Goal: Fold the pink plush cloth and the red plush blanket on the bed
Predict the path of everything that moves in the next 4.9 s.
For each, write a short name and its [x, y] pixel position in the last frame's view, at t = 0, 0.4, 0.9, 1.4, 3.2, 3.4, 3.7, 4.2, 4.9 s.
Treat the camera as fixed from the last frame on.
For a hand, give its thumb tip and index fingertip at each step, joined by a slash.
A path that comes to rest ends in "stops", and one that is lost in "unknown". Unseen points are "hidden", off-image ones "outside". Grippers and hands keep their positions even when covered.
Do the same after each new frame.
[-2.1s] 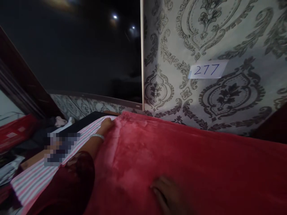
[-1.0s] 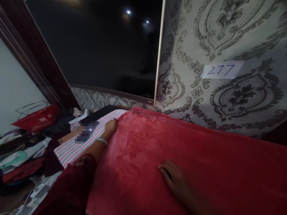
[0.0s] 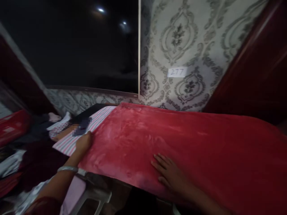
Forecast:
red plush blanket: [180, 139] [187, 142] [187, 142] [189, 125] hidden [189, 133] [186, 129] [176, 143] [176, 143]
right hand: [160, 180]/[151, 165] [187, 170]/[181, 154] [196, 165]/[195, 151] outside unknown

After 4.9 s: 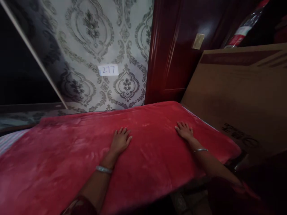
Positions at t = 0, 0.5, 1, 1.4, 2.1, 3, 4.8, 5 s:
left hand: [131, 136]/[130, 131] [109, 147]/[107, 138] unknown
right hand: [174, 127]/[175, 122] [158, 140]/[158, 132] [150, 136]/[151, 129] [127, 144]/[126, 136] [125, 141]/[124, 134] [173, 124]/[174, 121] [150, 138]/[148, 131] [150, 138]/[148, 131]

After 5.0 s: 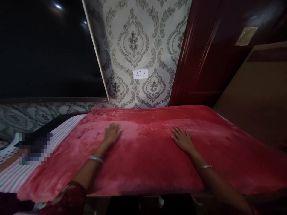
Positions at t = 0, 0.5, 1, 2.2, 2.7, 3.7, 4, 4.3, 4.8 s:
left hand: [128, 131]/[127, 126] [135, 128]/[134, 123] [100, 134]/[96, 131] [81, 136]/[74, 136] [130, 131]/[128, 125] [129, 131]/[128, 125] [128, 130]/[128, 126] [128, 130]/[128, 127] [133, 162]/[135, 151]

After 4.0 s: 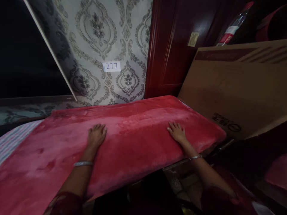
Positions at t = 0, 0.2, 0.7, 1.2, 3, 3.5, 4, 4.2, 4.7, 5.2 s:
left hand: [105, 129]/[105, 125] [105, 129]/[105, 126] [114, 160]/[115, 149] [117, 162]/[118, 149] [43, 199]/[32, 191] [33, 199]/[31, 191] [30, 153]/[33, 149] [31, 146]/[28, 145] [36, 143]/[36, 141] [31, 142]/[32, 144]
right hand: [169, 128]/[170, 123] [167, 132]/[167, 127] [155, 160]/[152, 148] [147, 151]/[143, 142] unknown

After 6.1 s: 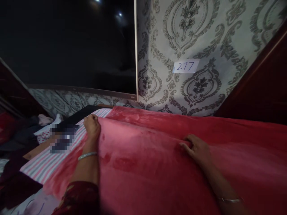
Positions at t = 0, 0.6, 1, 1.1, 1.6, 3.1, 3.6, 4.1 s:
red plush blanket: [184, 161] [180, 156] [179, 155] [180, 157] [186, 168] [177, 158] [176, 154] [179, 158]
left hand: [95, 118]/[97, 117] [91, 118]/[95, 122] [85, 115]/[88, 122] [81, 120]/[84, 127] [86, 173]/[85, 163] unknown
right hand: [180, 140]/[182, 141] [180, 141]/[183, 145] [189, 147]/[190, 151] [195, 155]/[195, 156] [209, 184]/[204, 180] [230, 183]/[229, 173] [217, 167]/[211, 157] [226, 157]/[216, 155]

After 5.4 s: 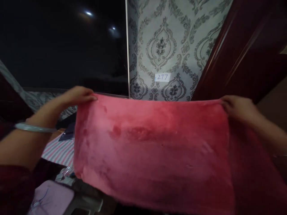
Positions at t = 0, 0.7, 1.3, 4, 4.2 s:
red plush blanket: [179, 149] [171, 143] [168, 141] [189, 146] [177, 145]
left hand: [96, 98]/[89, 100] [115, 114]/[114, 112] [100, 138]/[97, 138] [99, 137]/[98, 140] [99, 139]/[96, 142]
right hand: [220, 100]/[218, 102] [182, 119]/[183, 120] [189, 158]/[181, 150] [208, 169]/[204, 158] [175, 168]/[169, 159]

